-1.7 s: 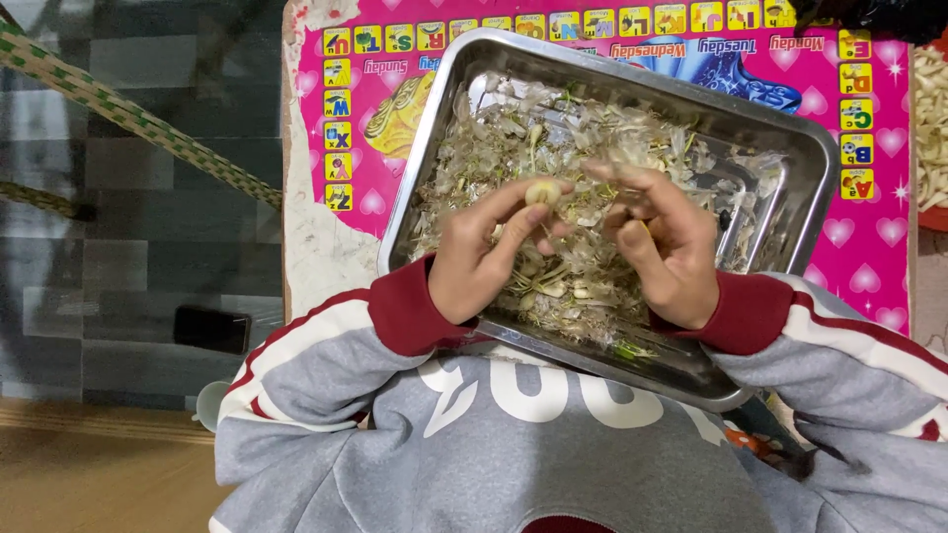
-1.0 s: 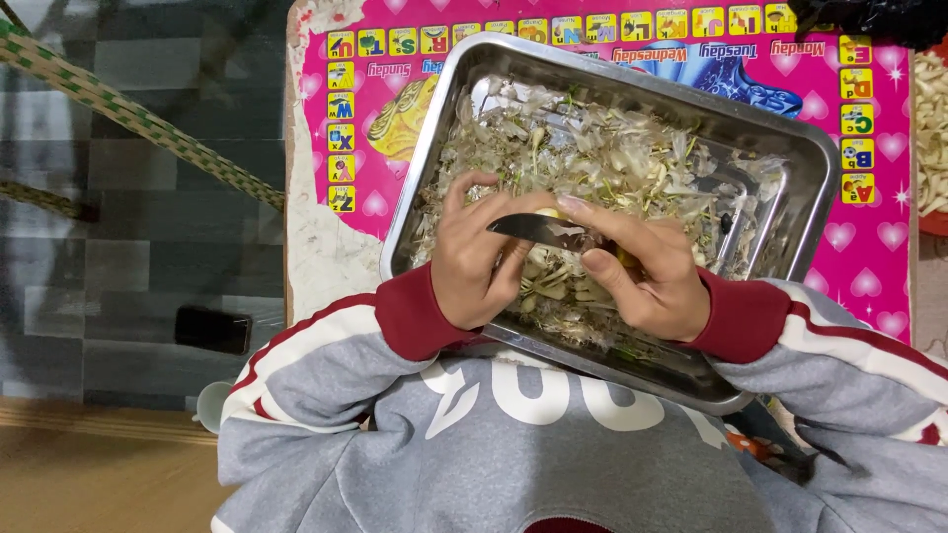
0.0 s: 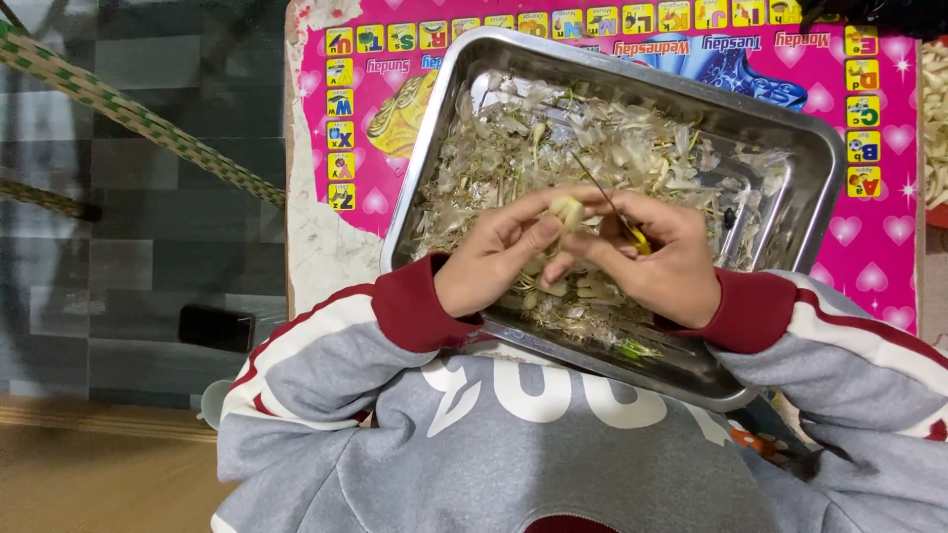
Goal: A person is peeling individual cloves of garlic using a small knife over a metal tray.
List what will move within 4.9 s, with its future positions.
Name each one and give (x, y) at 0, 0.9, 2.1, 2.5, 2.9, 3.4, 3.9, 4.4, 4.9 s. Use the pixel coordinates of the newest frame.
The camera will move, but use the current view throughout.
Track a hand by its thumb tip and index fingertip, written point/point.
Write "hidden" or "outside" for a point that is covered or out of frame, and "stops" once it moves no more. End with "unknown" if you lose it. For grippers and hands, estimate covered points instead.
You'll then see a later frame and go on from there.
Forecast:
small knife with yellow handle: (613, 207) (655, 188) (660, 186) (672, 179) (621, 186) (569, 228) (585, 198) (619, 191) (635, 173)
garlic clove: (566, 212) (557, 193) (575, 223) (550, 196) (544, 188) (543, 205) (539, 184) (560, 197) (589, 199)
left hand: (559, 217)/(599, 180) (548, 217)/(570, 147) (560, 233)/(584, 208) (547, 214)/(585, 202) (528, 202)/(558, 180) (522, 208)/(553, 188) (525, 198)/(555, 188) (545, 202)/(574, 203) (550, 210)/(595, 217)
right hand: (560, 242)/(556, 214) (591, 213)/(593, 194) (610, 215)/(608, 220) (612, 188)/(615, 200) (610, 209)/(601, 145) (587, 241)/(564, 190) (608, 218)/(582, 159) (578, 233)/(578, 165) (580, 210)/(575, 189)

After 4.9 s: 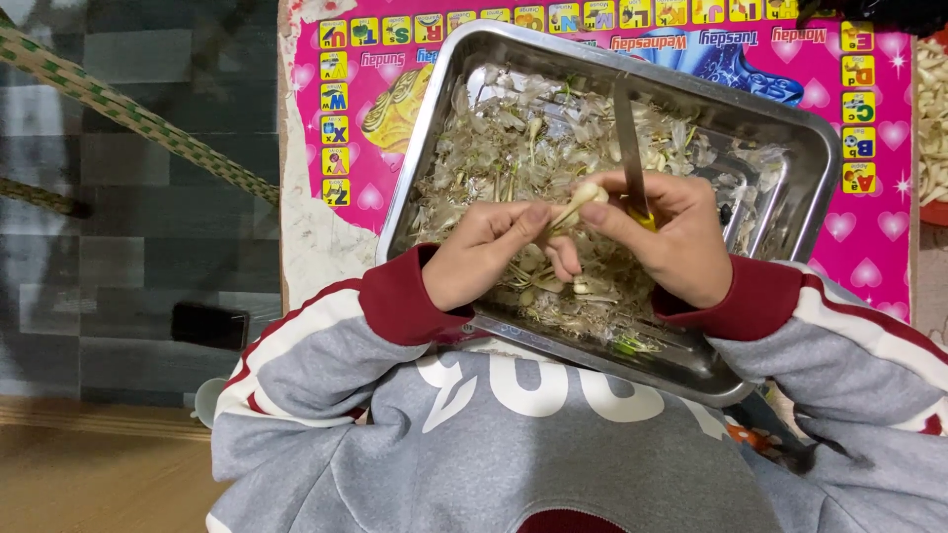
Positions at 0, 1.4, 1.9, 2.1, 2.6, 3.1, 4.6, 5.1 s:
small knife with yellow handle: (633, 170) (596, 204) (607, 221) (641, 200) (692, 168) (686, 185) (570, 197) (601, 187)
garlic clove: (587, 197) (567, 225) (552, 202) (557, 205) (564, 211) (558, 220) (560, 214) (527, 191)
left hand: (547, 208)/(593, 215) (573, 261)/(574, 175) (562, 209)/(569, 176) (567, 211)/(573, 181) (577, 231)/(576, 197) (566, 225)/(575, 193) (554, 220)/(562, 207) (541, 199)/(552, 173)
right hand: (577, 207)/(573, 186) (570, 239)/(574, 204) (577, 227)/(577, 198) (578, 210)/(583, 198) (587, 201)/(600, 185) (580, 211)/(595, 191) (603, 213)/(585, 187) (616, 199)/(587, 139)

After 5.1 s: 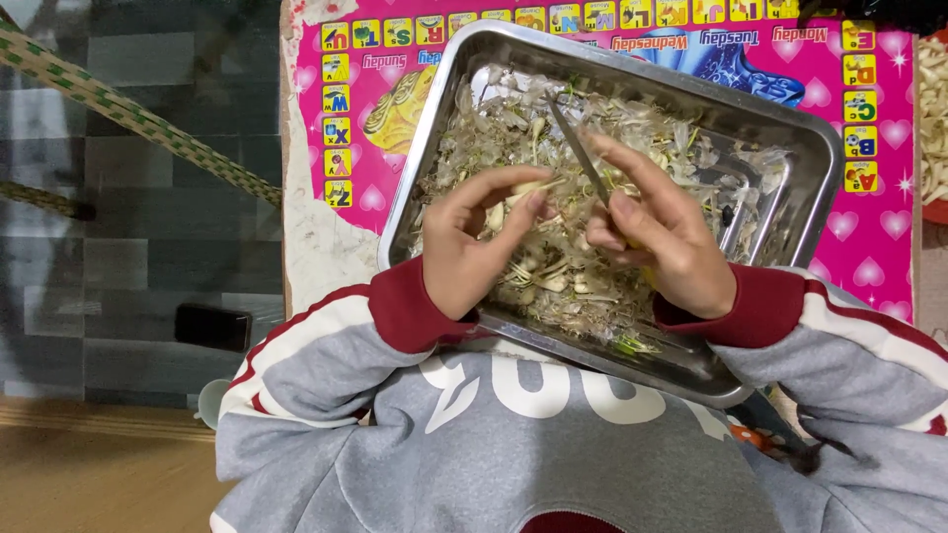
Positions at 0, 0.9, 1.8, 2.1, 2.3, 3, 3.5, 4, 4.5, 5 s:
small knife with yellow handle: (600, 187) (635, 179) hidden hidden hidden (722, 162) (637, 191) (634, 155) (641, 154) (635, 137)
garlic clove: (526, 191) (590, 210) hidden hidden hidden hidden hidden hidden hidden hidden
left hand: (541, 198)/(551, 172) (569, 222)/(573, 156) (479, 149)/(467, 103) (431, 178)/(410, 129) (421, 177)/(416, 123) (445, 174)/(445, 152) (507, 206)/(488, 199) (532, 200)/(527, 191) (561, 222)/(552, 221) (541, 212)/(559, 211)
right hand: (614, 198)/(586, 139) (575, 232)/(580, 210) unknown

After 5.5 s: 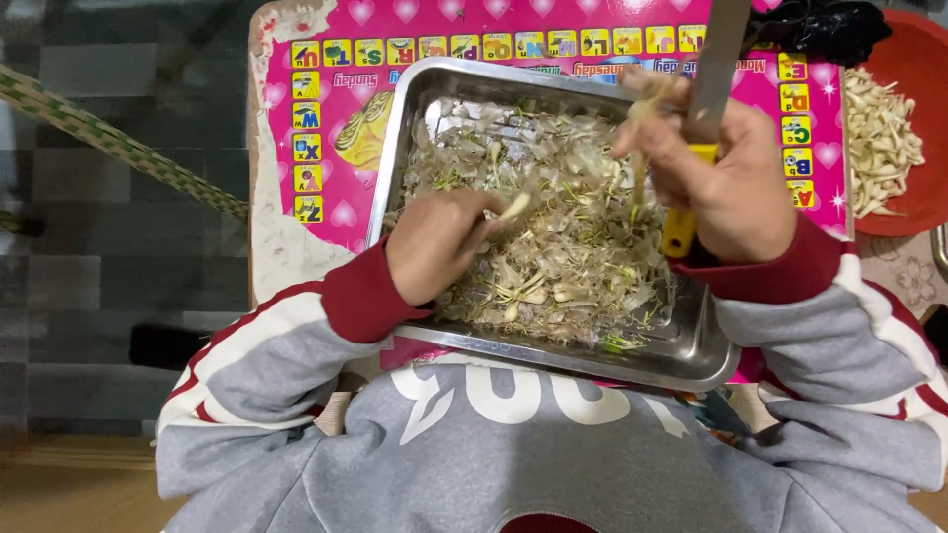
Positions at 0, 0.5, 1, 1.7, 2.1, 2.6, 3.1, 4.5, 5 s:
small knife with yellow handle: (705, 126) (618, 167) (543, 234) (550, 216) (527, 237) (524, 240) (523, 231) (533, 243) (534, 240)
garlic clove with long stem: (515, 207) (546, 208) (511, 201) (512, 210) (518, 215) (520, 221) (518, 211) hidden (513, 212)
left hand: (499, 223)/(505, 213) (552, 242)/(568, 206) (511, 229)/(528, 210) (508, 228)/(518, 201) (507, 238)/(512, 240) (512, 239)/(511, 250) (536, 239)/(532, 245) (514, 226)/(536, 210) (531, 232)/(531, 233)
right hand: (645, 123)/(633, 126) (555, 221)/(548, 198) (567, 258)/(550, 183) (573, 233)/(533, 200) (555, 253)/(527, 196) (549, 254)/(528, 204) (547, 241)/(543, 211) (554, 255)/(552, 223) (560, 244)/(559, 227)

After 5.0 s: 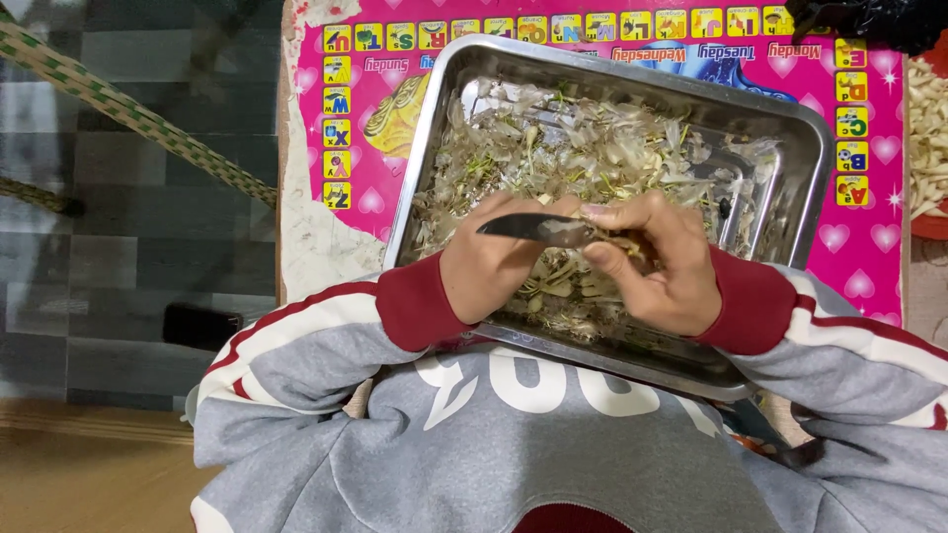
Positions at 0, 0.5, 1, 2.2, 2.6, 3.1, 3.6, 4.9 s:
small knife with yellow handle: (566, 231) (604, 192) (571, 220) (578, 210) (614, 200) (574, 224) (589, 214) (599, 212)
garlic clove with long stem: (545, 201) (552, 193) (557, 199) (560, 210) (548, 186) (556, 204) (564, 222) (555, 206)
left hand: (563, 223)/(562, 224) (544, 210)/(562, 195) (560, 226)/(569, 216) (544, 218)/(568, 208) (536, 201)/(569, 186) (537, 216)/(564, 215) (548, 229)/(572, 226) (538, 216)/(572, 224)
right hand: (593, 236)/(593, 219) (610, 215)/(580, 175) (590, 231)/(570, 199) (602, 225)/(571, 186) (618, 234)/(598, 165) (589, 242)/(564, 196) (617, 231)/(586, 217) (624, 230)/(582, 175)

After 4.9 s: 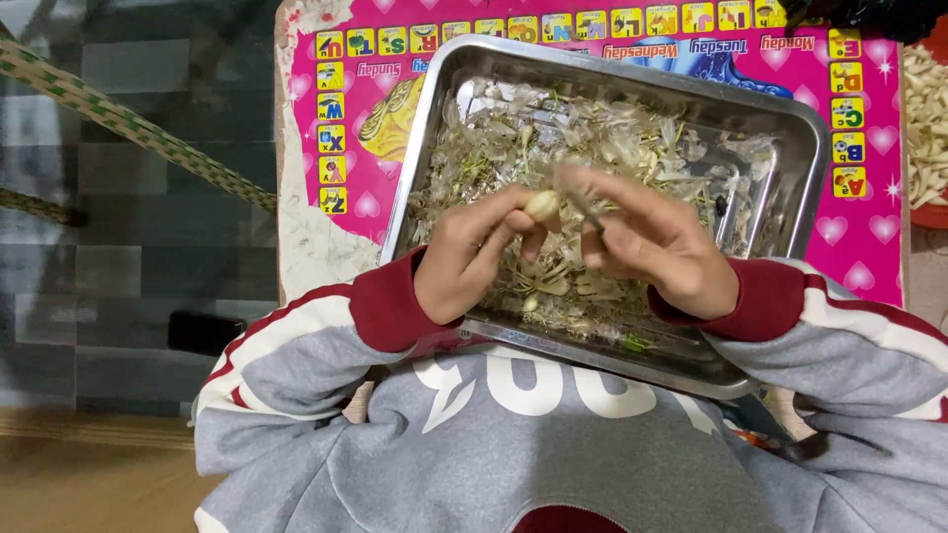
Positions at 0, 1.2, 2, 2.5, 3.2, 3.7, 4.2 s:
small knife with yellow handle: (588, 210) (556, 230) (619, 180) (605, 205) (608, 181) (552, 222) (555, 226)
garlic clove with long stem: (544, 206) (527, 191) (495, 182) (499, 196) (505, 177) (523, 188) (525, 192)
left hand: (526, 216)/(561, 223) (532, 213)/(541, 196) (511, 197)/(512, 168) (518, 208)/(518, 183) (528, 199)/(535, 171) (539, 213)/(547, 193) (542, 213)/(549, 196)
right hand: (613, 227)/(570, 174) (578, 247)/(566, 182) (633, 200)/(603, 134) (617, 218)/(579, 166) (617, 189)/(606, 116) (578, 248)/(562, 194) (581, 246)/(555, 188)

